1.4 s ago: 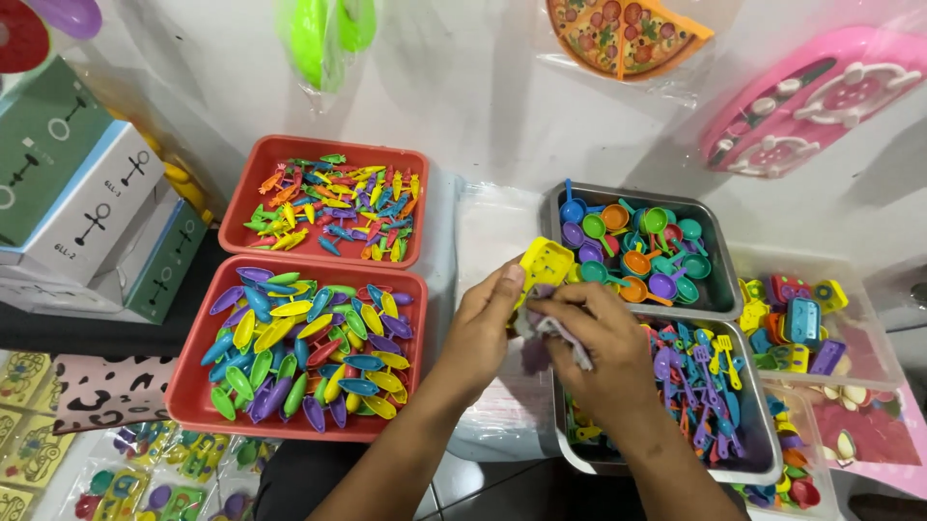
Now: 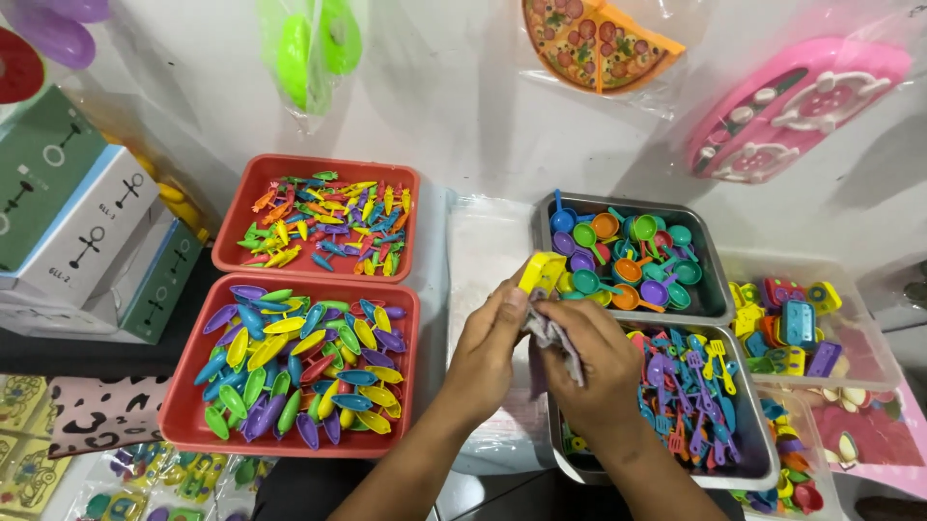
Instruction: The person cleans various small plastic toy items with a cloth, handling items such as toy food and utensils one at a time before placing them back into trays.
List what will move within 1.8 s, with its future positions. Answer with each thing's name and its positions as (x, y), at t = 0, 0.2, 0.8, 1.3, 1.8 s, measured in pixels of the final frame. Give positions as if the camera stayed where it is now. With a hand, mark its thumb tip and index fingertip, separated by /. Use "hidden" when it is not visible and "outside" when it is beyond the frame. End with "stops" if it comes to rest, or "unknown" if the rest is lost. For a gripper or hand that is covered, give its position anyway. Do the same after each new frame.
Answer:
yellow plastic toy stove: (539, 278) (546, 280) (557, 288) (550, 292) (537, 311)
pale purple cleaning cloth: (552, 343) (553, 347) (563, 339) (577, 330) (567, 337)
left hand: (517, 296)/(544, 264) (523, 297)/(551, 262) (526, 300)/(561, 288) (529, 296)/(559, 269) (519, 299)/(554, 304)
right hand: (543, 342)/(538, 302) (543, 341)/(539, 307) (554, 326)/(551, 291) (567, 311)/(568, 287) (567, 310)/(548, 300)

